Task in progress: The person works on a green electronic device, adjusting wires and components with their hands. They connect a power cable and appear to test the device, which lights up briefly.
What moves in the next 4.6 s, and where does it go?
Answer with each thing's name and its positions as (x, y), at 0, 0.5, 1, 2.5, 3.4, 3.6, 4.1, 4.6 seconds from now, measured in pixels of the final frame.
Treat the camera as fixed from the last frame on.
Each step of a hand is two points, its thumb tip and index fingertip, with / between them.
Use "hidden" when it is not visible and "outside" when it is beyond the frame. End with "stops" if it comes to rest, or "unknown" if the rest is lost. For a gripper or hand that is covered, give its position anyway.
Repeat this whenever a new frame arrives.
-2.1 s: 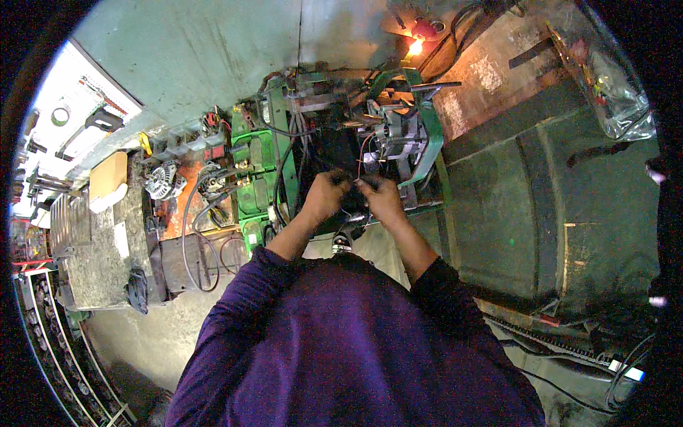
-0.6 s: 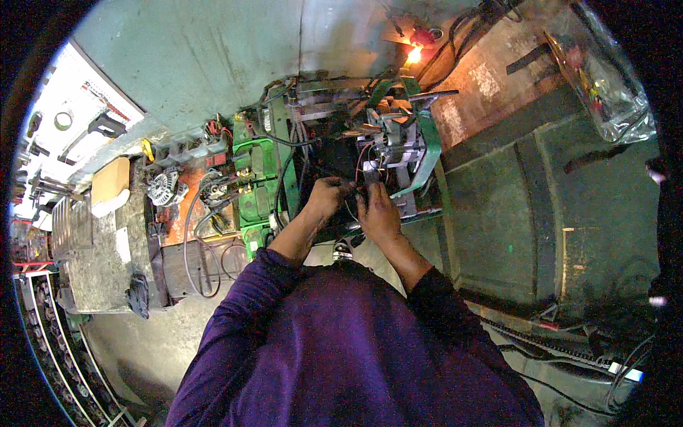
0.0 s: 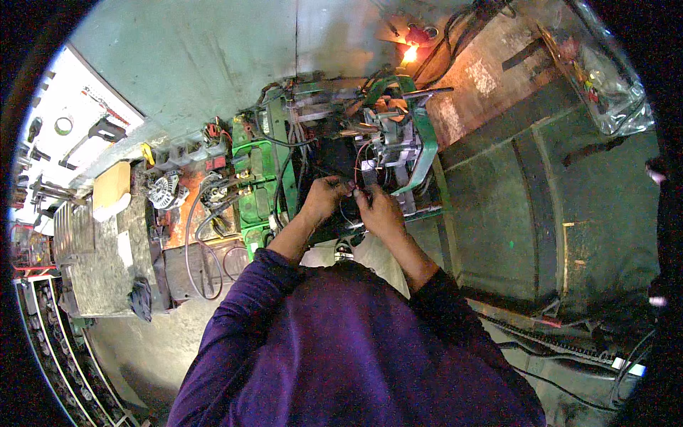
red and yellow test wires with connector: (354, 184) (368, 171) (368, 168) (368, 168) (368, 168) (370, 168) (367, 168) (361, 178)
left hand: (350, 187)/(349, 188) (367, 176)/(361, 174) (363, 159)/(365, 159) (363, 168)/(366, 156) (357, 171)/(363, 160) (356, 169)/(363, 158) (362, 176)/(361, 155) (299, 259)/(297, 252)
right hand: (361, 194)/(367, 188) (376, 179)/(378, 173) (377, 173)/(383, 166) (377, 165)/(385, 156) (377, 163)/(380, 164) (382, 173)/(382, 161) (381, 172)/(388, 164) (431, 230)/(435, 228)

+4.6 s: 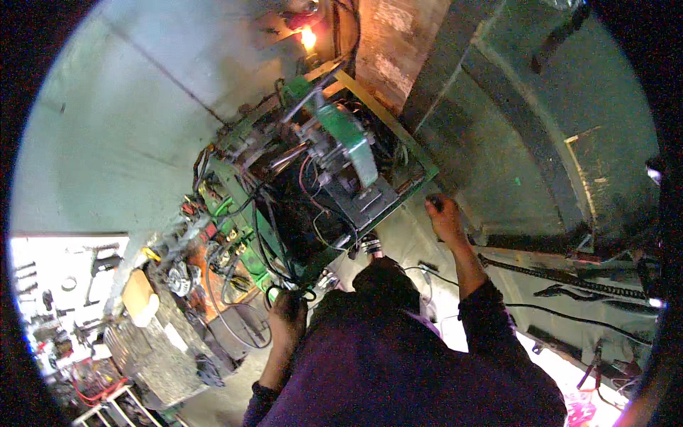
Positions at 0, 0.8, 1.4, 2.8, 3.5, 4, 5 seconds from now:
left hand: (304, 300)/(300, 294) (334, 314)/(326, 308) (334, 317)/(333, 307) (323, 311)/(313, 297) (322, 309)/(311, 292) (322, 315)/(310, 298) (357, 311)/(354, 302)
right hand: (427, 203)/(431, 196) (414, 171)/(411, 171) (408, 241)/(409, 240) (374, 208)/(370, 206) (360, 190)/(362, 191) (361, 197)/(365, 197) (439, 253)/(445, 249)

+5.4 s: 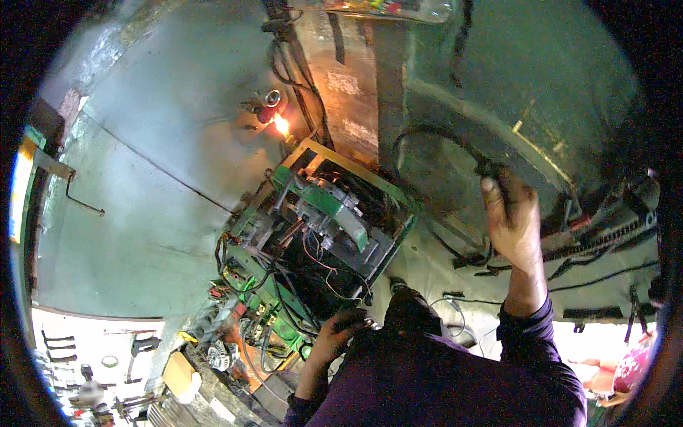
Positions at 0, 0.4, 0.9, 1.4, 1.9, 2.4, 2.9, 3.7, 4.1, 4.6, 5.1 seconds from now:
black rubber drive belt: (443, 187) (407, 139) (374, 118) (349, 195) (345, 196) (336, 195) (339, 195) hidden hidden hidden hidden
left hand: (360, 327)/(361, 316) (314, 278)/(311, 266) (316, 258)/(311, 249) (318, 270)/(315, 263) (317, 285)/(311, 279) (327, 286)/(322, 282) (297, 286)/(291, 280) (319, 169)/(308, 177) (323, 173)/(315, 182) (329, 180)/(326, 182) (330, 182)/(329, 185)
right hand: (487, 181)/(487, 171) (444, 105)/(442, 99) (393, 100)/(395, 100) (350, 173)/(352, 172) (348, 177)/(350, 176) (340, 185)/(344, 179) (392, 177)/(395, 170) (278, 186)/(281, 184) (267, 189)/(271, 193) (265, 183)/(269, 189) (269, 178)/(277, 183)

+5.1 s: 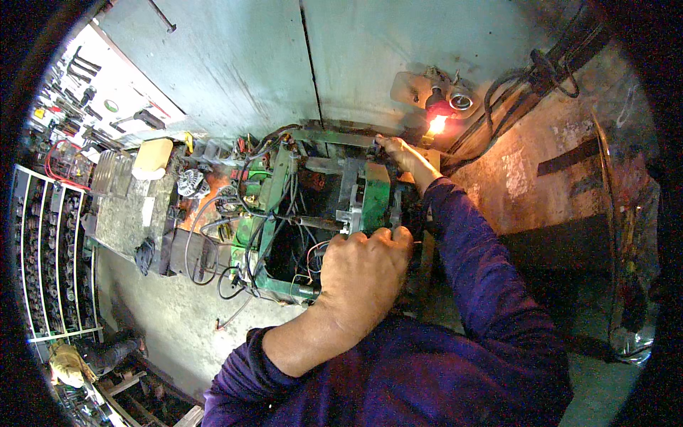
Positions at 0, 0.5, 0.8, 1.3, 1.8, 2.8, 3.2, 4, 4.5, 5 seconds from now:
left hand: (390, 247)/(388, 245) (389, 249)/(393, 236) (387, 251)/(390, 241) (393, 251)/(392, 244) (297, 271)/(291, 237) (271, 309)/(268, 286) (292, 275)/(292, 240) (268, 266)/(271, 247) (225, 253)/(225, 248) (230, 266)/(231, 262)
right hand: (377, 139)/(377, 149) (383, 138)/(376, 141) (383, 138)/(375, 144) (377, 147)/(369, 144) (412, 143)/(417, 139) (316, 291)/(327, 279) (327, 274)/(339, 266) (352, 222)/(364, 218) (347, 217)/(356, 208) (344, 220)/(357, 213)

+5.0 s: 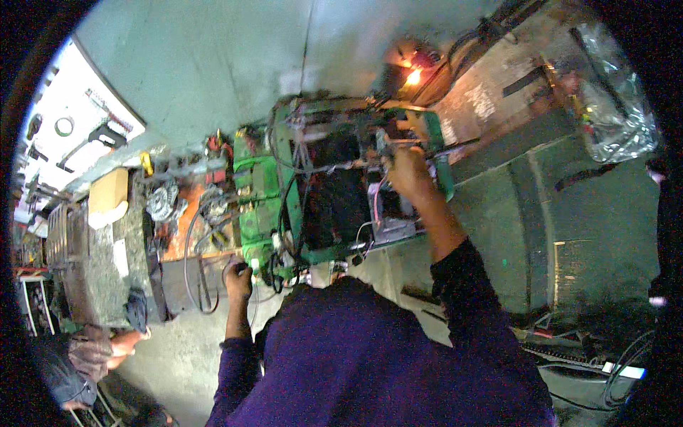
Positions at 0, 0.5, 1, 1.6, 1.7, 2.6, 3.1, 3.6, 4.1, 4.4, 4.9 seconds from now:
left hand: (248, 269)/(245, 266) (262, 271)/(259, 267) (274, 248)/(273, 244) (277, 245)/(267, 240) (276, 246)/(264, 238) (260, 250)/(257, 247) (255, 243)/(252, 236) stops
right hand: (385, 159)/(391, 151) (382, 161)/(385, 145) (381, 162)/(387, 143) (373, 169)/(377, 159) (371, 169)/(376, 160) (372, 165)/(375, 160) (365, 167)/(364, 160) (362, 165)/(364, 162) (361, 165)/(364, 161) (357, 164)/(359, 162) (360, 162)/(362, 157)

